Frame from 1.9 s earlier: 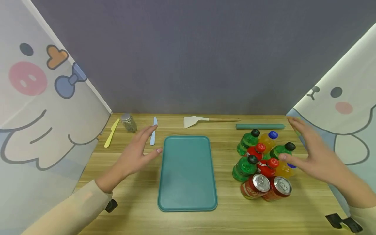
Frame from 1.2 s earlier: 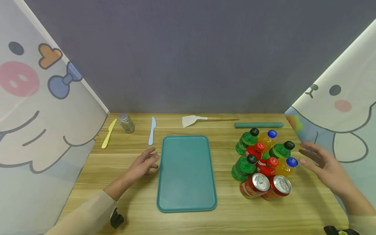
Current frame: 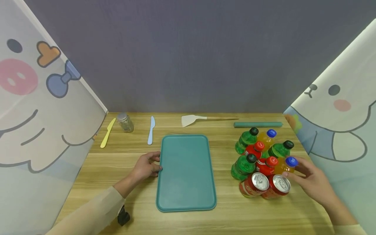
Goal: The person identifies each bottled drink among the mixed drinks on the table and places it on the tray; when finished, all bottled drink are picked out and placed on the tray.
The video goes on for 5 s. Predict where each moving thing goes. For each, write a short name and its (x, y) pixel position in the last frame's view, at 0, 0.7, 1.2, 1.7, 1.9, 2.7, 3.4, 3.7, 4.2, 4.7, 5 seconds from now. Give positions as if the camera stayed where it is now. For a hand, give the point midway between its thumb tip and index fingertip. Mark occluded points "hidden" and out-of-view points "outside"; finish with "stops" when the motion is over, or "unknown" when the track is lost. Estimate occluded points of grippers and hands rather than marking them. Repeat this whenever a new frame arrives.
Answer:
orange soda bottle with blue cap: (284, 168) (299, 169) (326, 165) (284, 157) (253, 156) (185, 143) (169, 135) stops
right hand: (290, 169) (318, 168) (346, 159) (301, 153) (270, 154) (183, 137) (167, 129) (165, 131) (164, 132) (167, 133) (175, 137)

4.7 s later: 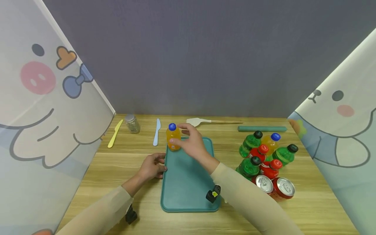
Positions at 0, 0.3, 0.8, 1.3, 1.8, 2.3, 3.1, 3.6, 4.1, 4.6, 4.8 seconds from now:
red cola bottle with red cap: (270, 170) (270, 170) (270, 170) (270, 170) (270, 170) (270, 170) (269, 169) (270, 168) (279, 163) (296, 158) (293, 157)
right hand: (173, 134) (181, 137) (219, 141) (272, 150) (286, 167) (279, 168) (274, 170) (276, 169) (292, 161) (316, 151) (314, 150)

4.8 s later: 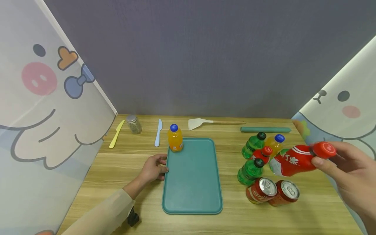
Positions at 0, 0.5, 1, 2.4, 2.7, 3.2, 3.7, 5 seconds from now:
red cola bottle with red cap: (298, 160) (253, 155) (211, 149) (189, 137) stops
right hand: (320, 152) (268, 149) (214, 143) (188, 130) (188, 130) (188, 130) (196, 130) (264, 159)

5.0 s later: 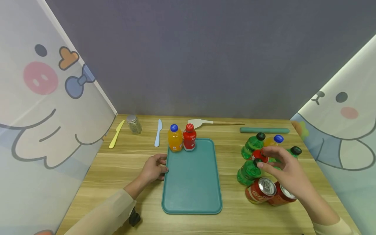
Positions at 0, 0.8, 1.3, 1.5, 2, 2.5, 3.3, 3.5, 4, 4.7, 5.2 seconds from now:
green soda bottle with black cap: (248, 172) (248, 172) (249, 170) (248, 171) (246, 171) (243, 171) (236, 159) (229, 153) (214, 140) (205, 138) (204, 138)
right hand: (263, 159) (260, 167) (257, 168) (255, 168) (250, 168) (249, 169) (244, 153) (236, 146) (216, 133) (205, 129) (203, 129)

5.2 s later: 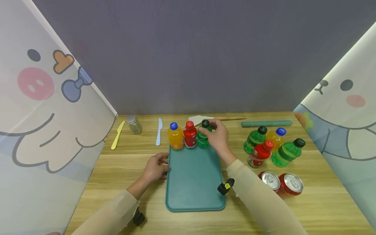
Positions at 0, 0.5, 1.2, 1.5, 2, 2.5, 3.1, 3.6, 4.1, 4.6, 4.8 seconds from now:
right hand: (203, 126) (202, 127) (208, 127) (219, 130) (251, 132) (273, 144) (273, 149) (270, 149) (267, 151) stops

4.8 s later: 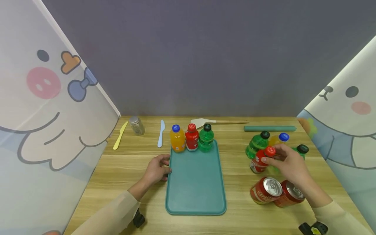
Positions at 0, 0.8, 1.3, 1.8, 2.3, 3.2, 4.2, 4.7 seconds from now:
red cola bottle with red cap: (261, 160) (253, 151) (229, 148) (201, 150) (182, 151) (175, 152) stops
right hand: (270, 157) (260, 148) (234, 144) (201, 145) (180, 146) (171, 148) (172, 152) (185, 152)

